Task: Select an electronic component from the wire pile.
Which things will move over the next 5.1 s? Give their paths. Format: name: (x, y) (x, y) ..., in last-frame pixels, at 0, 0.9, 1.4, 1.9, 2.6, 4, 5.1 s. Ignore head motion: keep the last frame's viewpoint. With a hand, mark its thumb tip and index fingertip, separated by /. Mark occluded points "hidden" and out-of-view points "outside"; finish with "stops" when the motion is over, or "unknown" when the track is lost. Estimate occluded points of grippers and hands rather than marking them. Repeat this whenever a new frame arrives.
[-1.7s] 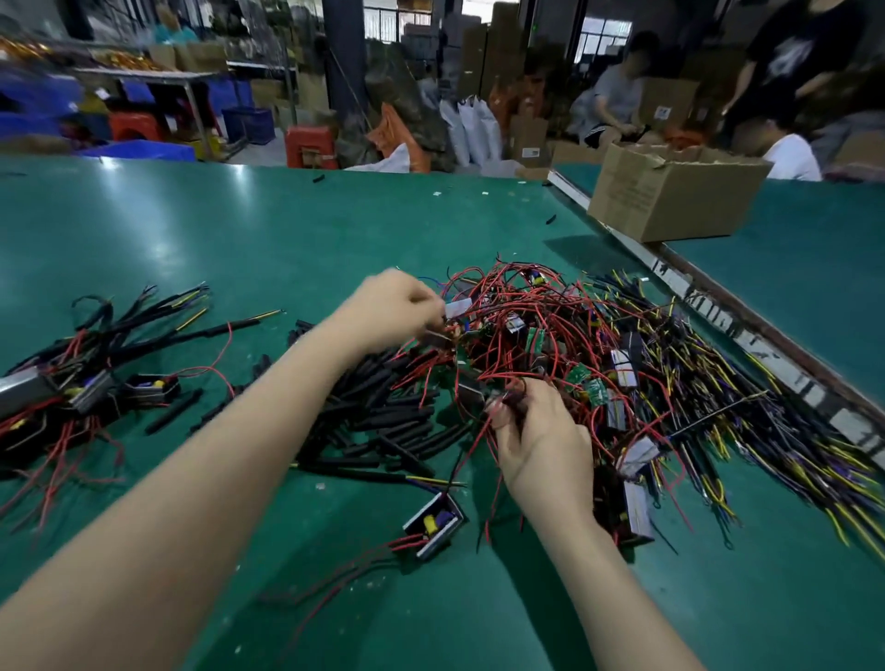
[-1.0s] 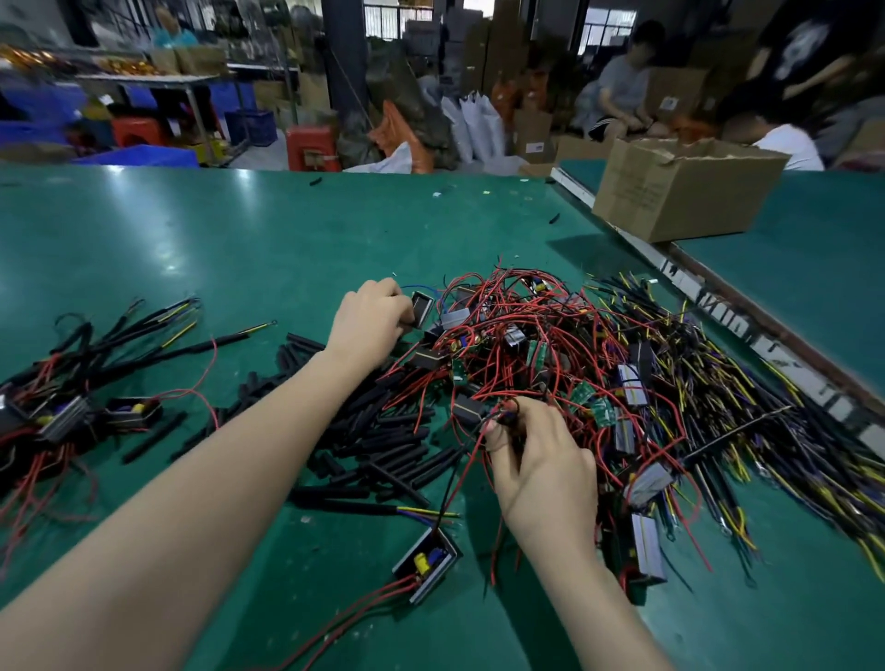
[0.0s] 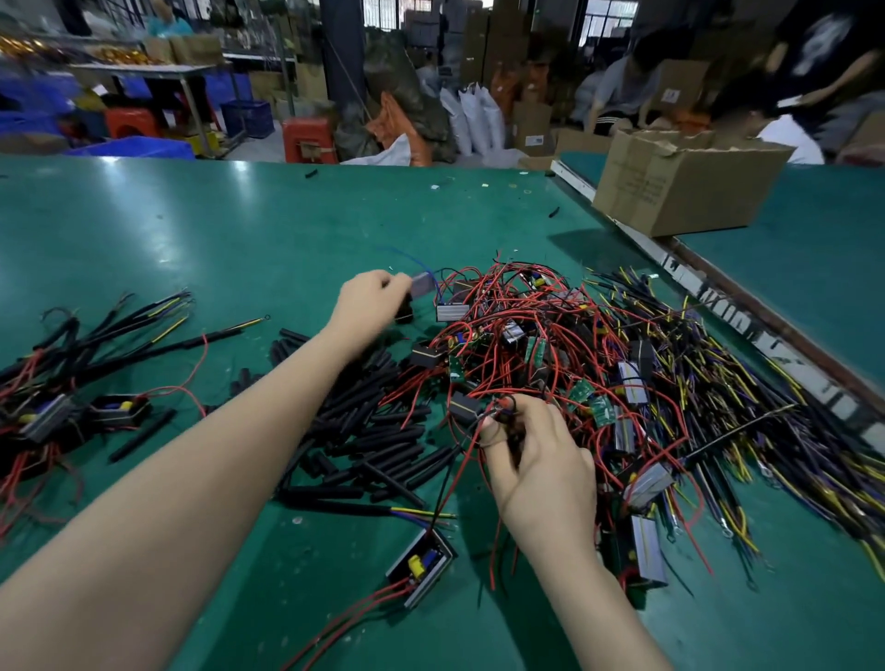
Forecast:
metal-cased module with yellow and blue parts and red leads: (420, 567) (424, 569) (429, 568) (434, 566) (427, 563) (420, 586) hidden
tangled pile of red-wired components: (545, 354) (587, 361) (592, 362) (580, 365) stops
left hand: (402, 278)/(400, 306) (507, 309)/(515, 326) (508, 296)/(528, 301) (515, 364)/(494, 370) (490, 364)/(505, 326) (413, 313)/(426, 298) (551, 532)/(558, 470)

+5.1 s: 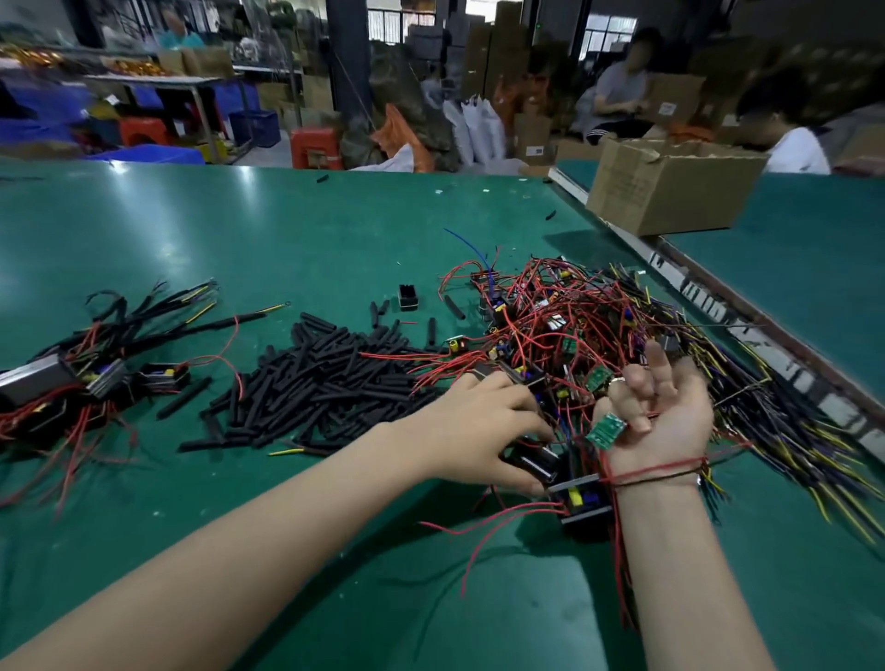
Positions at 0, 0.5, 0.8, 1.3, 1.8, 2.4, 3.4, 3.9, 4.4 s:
metal-cased module with yellow and blue parts and red leads: hidden hidden hidden (512, 528) (485, 560) (443, 564) (409, 544) (414, 552) (422, 559)
small green circuit board with red wires: hidden hidden hidden (468, 401) (445, 415) (451, 406) (457, 382) (473, 370) (465, 380)
grey metal casing: (539, 461) (443, 351) (459, 390) (447, 404) (426, 410) (449, 393) (457, 380) (473, 370) (465, 380)
left hand: (543, 477)/(550, 429) (457, 375)/(450, 338) (469, 422)/(480, 369) (483, 417)/(485, 386) (448, 450)/(453, 430) (445, 401)/(471, 413) (456, 399)/(483, 393) (456, 389)/(457, 373) (443, 396)/(473, 360)

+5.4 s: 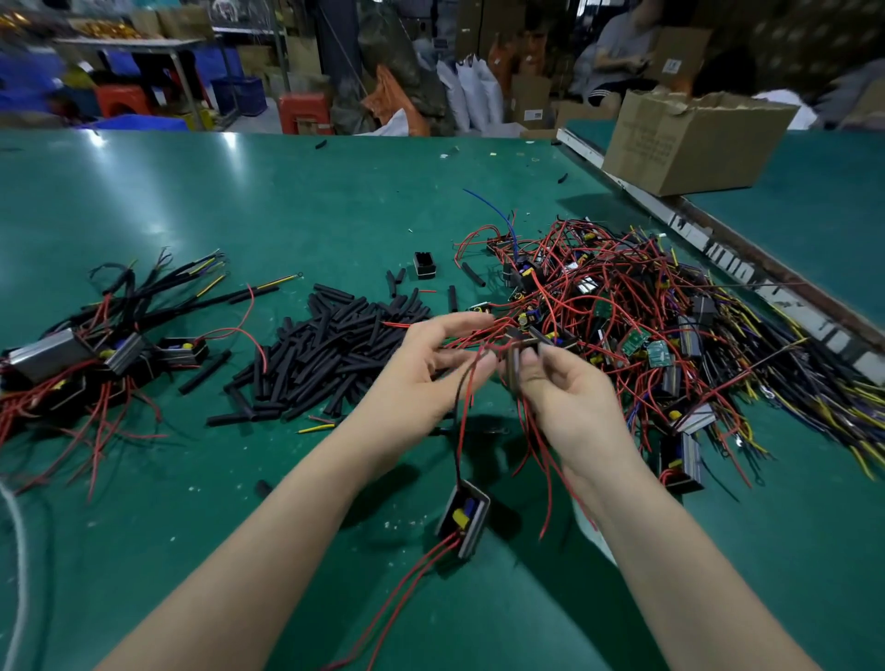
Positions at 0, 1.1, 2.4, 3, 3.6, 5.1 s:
metal-cased module with yellow and blue parts and red leads: (465, 519) (411, 513) (533, 362) (521, 436) (493, 467) (345, 303)
small green circuit board with red wires: (514, 362) (522, 382) (458, 375) (454, 451) (448, 489) (335, 341)
grey metal casing: (514, 362) (522, 382) (458, 375) (454, 451) (448, 490) (335, 341)
left hand: (495, 351)/(508, 327) (488, 365)/(477, 375) (395, 269)/(407, 304) (442, 301)/(477, 296) (478, 355)/(498, 354) (322, 184)/(323, 204)
right hand: (517, 350)/(503, 348) (514, 357)/(513, 351) (615, 298)/(611, 309) (575, 316)/(559, 310) (498, 374)/(490, 349) (351, 419)/(352, 414)

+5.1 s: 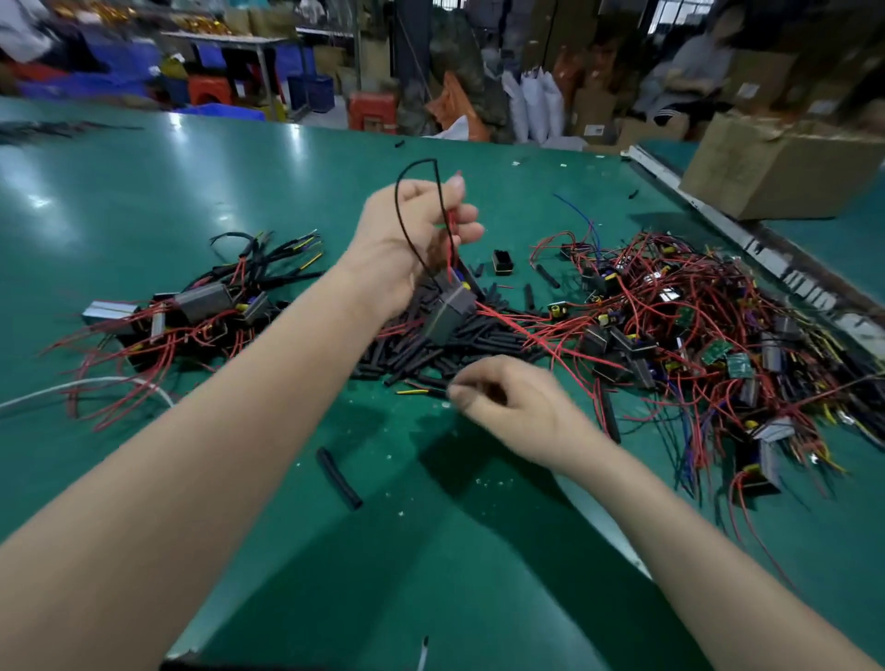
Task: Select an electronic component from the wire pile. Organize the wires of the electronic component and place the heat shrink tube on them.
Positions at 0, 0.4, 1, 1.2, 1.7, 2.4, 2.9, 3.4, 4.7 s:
metal-cased module with yellow and blue parts and red leads: (462, 285) (423, 296) (491, 410) (517, 424) (518, 437) (516, 442) (509, 447) (509, 454) (509, 423)
small green circuit board with red wires: (448, 317) (411, 330) (464, 432) (487, 445) (487, 451) (489, 460) (489, 465) (486, 474) (473, 441)
grey metal casing: (448, 317) (411, 330) (464, 432) (487, 446) (487, 453) (489, 460) (489, 466) (486, 477) (473, 441)
black heat shrink tube: (339, 477) (439, 401) (569, 302) (595, 311) (591, 312) (593, 313) (584, 322) (573, 342) (549, 346)
left hand: (461, 179)/(459, 196) (419, 199)/(415, 213) (531, 318)/(530, 324) (559, 340)/(562, 347) (550, 350)/(556, 356) (555, 356)/(557, 361) (557, 365)/(556, 376) (546, 372)/(549, 384) (532, 373)/(505, 352)
right hand: (451, 388)/(449, 385) (317, 449)/(335, 436) (579, 281)/(588, 272) (609, 294)/(616, 287) (606, 292)/(618, 285) (602, 295)/(620, 282) (592, 298)/(598, 289) (577, 316)/(578, 310) (540, 331)/(551, 317)

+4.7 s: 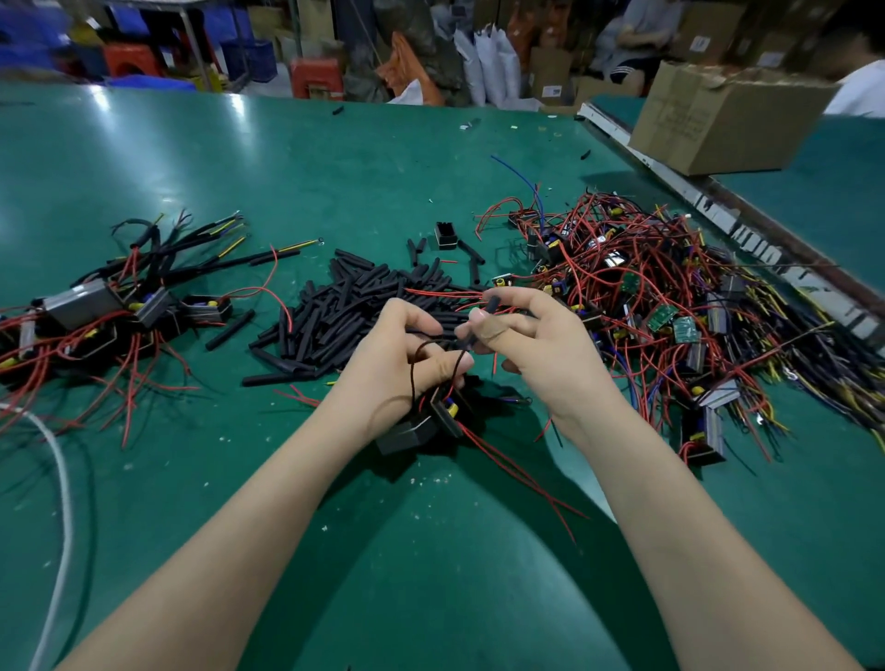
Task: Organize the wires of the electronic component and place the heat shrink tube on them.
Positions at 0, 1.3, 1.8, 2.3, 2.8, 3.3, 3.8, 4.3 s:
metal-cased module with yellow and blue parts and red leads: (445, 412) (496, 380) (494, 408) (470, 418) (460, 422) (453, 414) (447, 427) (441, 442)
small green circuit board with red wires: (407, 436) (464, 391) (472, 395) (439, 446) (424, 463) (417, 453) (407, 457) (401, 470)
grey metal casing: (407, 436) (464, 391) (472, 395) (439, 446) (424, 463) (417, 457) (407, 461) (401, 472)
black heat shrink tube: (478, 325) (517, 317) (508, 333) (474, 349) (468, 348) (475, 340) (494, 311) (513, 285)
left hand: (468, 355)/(437, 334) (474, 414)/(471, 362) (475, 369)/(486, 376) (477, 337)/(477, 332) (481, 366)/(476, 324) (496, 365)/(515, 379) (490, 412)/(496, 396) (480, 411)/(506, 400)
right hand: (472, 309)/(485, 292) (514, 303)/(524, 294) (497, 327)/(499, 314) (467, 342)/(481, 325) (481, 313)/(479, 323) (480, 313)/(477, 323) (476, 373)/(471, 366) (541, 301)/(516, 284)

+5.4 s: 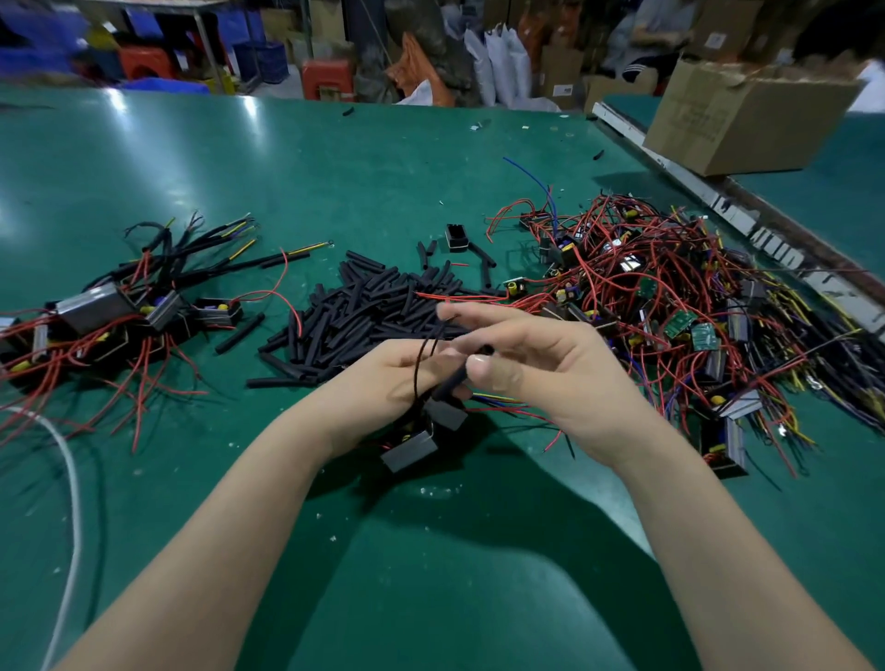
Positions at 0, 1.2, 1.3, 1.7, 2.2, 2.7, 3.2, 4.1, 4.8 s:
small green circuit board with red wires: (409, 451) (420, 462) (420, 466) (418, 473) (445, 450) (441, 455) (447, 440) (448, 468) (444, 467)
grey metal casing: (409, 451) (420, 462) (420, 466) (418, 473) (445, 450) (441, 455) (447, 440) (448, 468) (444, 467)
black heat shrink tube: (463, 372) (506, 303) (500, 313) (496, 332) (481, 352) (479, 353) (496, 345) (483, 382) (473, 372)
left hand: (472, 346)/(487, 375) (468, 335)/(492, 346) (475, 336)/(495, 349) (488, 367)/(496, 328) (475, 392)/(463, 391) (485, 381)/(471, 391) (482, 371)/(469, 361) (495, 354)/(497, 376) (476, 355)/(472, 386)
right hand: (464, 369)/(450, 353) (543, 278)/(538, 270) (529, 287)/(524, 279) (496, 309)/(517, 279) (474, 340)/(498, 305) (479, 330)/(477, 336) (522, 295)/(504, 313) (499, 318)/(518, 355) (488, 321)/(514, 362)

